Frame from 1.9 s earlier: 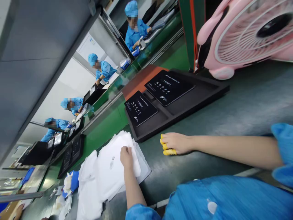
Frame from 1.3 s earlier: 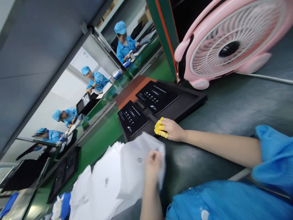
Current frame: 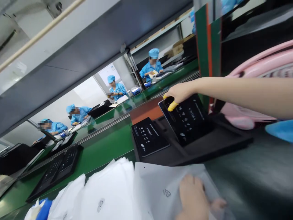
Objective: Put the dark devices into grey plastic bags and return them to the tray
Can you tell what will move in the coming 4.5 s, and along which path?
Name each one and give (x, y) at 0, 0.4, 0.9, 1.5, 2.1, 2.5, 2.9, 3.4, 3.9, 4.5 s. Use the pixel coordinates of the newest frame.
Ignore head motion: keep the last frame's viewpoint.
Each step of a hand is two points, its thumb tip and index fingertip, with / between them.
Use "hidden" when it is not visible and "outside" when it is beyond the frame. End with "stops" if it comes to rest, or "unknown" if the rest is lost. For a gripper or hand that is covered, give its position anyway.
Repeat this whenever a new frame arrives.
black tablet: (184, 118) (221, 120) (232, 176) (209, 194) (160, 192) (180, 193) (161, 182) (161, 173) (155, 152) (185, 127)
translucent grey plastic bag: (174, 193) (172, 203) outside (146, 207) (156, 196) (180, 193) (160, 179) (159, 170) (153, 149) (185, 126)
left hand: (221, 203)/(210, 191) (203, 190)/(200, 200) (166, 188)/(171, 201) (182, 203)/(189, 219) (227, 178)/(231, 190) (178, 190)/(166, 183) (152, 180)/(145, 176) (152, 173)/(147, 167) (145, 152)/(140, 146) (180, 125)/(178, 123)
right hand: (168, 109)/(166, 101) (217, 115)/(220, 101) outside (257, 211)/(244, 187) (202, 183)/(200, 188) (209, 184)/(191, 167) (233, 191)/(222, 174) unknown

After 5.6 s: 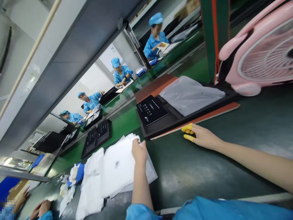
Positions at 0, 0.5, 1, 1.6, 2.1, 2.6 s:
translucent grey plastic bag: (123, 164) (122, 165) (141, 160) (161, 157) (162, 160) (163, 163)
left hand: (144, 142)/(141, 140) (131, 151)/(130, 155) (157, 154)/(157, 156) (196, 160)/(186, 154) unknown
right hand: (185, 137)/(183, 133) (172, 143)/(170, 143) (172, 141)/(170, 140) (154, 110)/(151, 106) (139, 103)/(142, 103) (134, 104)/(139, 99)

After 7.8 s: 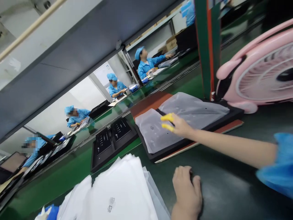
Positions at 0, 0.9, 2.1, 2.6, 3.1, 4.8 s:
black tablet: (193, 111) (191, 105) (162, 94) stops
black tablet: (157, 131) (152, 119) (142, 107) stops
translucent grey plastic bag: (193, 110) (190, 104) (162, 94) stops
translucent grey plastic bag: (157, 130) (152, 119) (141, 107) stops
black two-slot tray: (181, 125) (175, 116) (154, 102) stops
black two-slot tray: (114, 142) (114, 142) (118, 134) (118, 133) (118, 130) hidden
black tablet: (121, 130) (121, 130) (124, 125) (124, 124) (124, 124) hidden
black tablet: (103, 142) (103, 142) (108, 136) (109, 134) (109, 131) hidden
left hand: (192, 179)/(193, 172) (166, 131)/(162, 132) (142, 113)/(137, 115) (139, 123)/(135, 126) (138, 127)/(135, 129) unknown
right hand: (169, 136)/(164, 133) (188, 157)/(191, 159) (188, 158)/(196, 157) (187, 158)/(195, 159) (182, 156)/(192, 159) unknown

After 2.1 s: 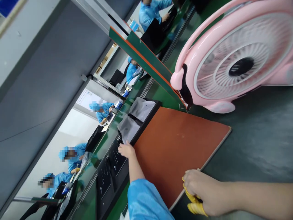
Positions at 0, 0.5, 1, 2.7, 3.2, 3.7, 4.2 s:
black two-slot tray: (111, 177) (112, 175) (111, 171) hidden (181, 203) stops
black tablet: (116, 160) (116, 157) (116, 157) hidden (171, 154) stops
black tablet: (104, 180) (104, 177) (103, 173) hidden (142, 187) stops
left hand: (128, 142)/(124, 145) (128, 155)/(127, 159) (130, 160)/(127, 163) unknown
right hand: (192, 208)/(201, 204) (191, 207)/(201, 206) (185, 204)/(198, 206) unknown

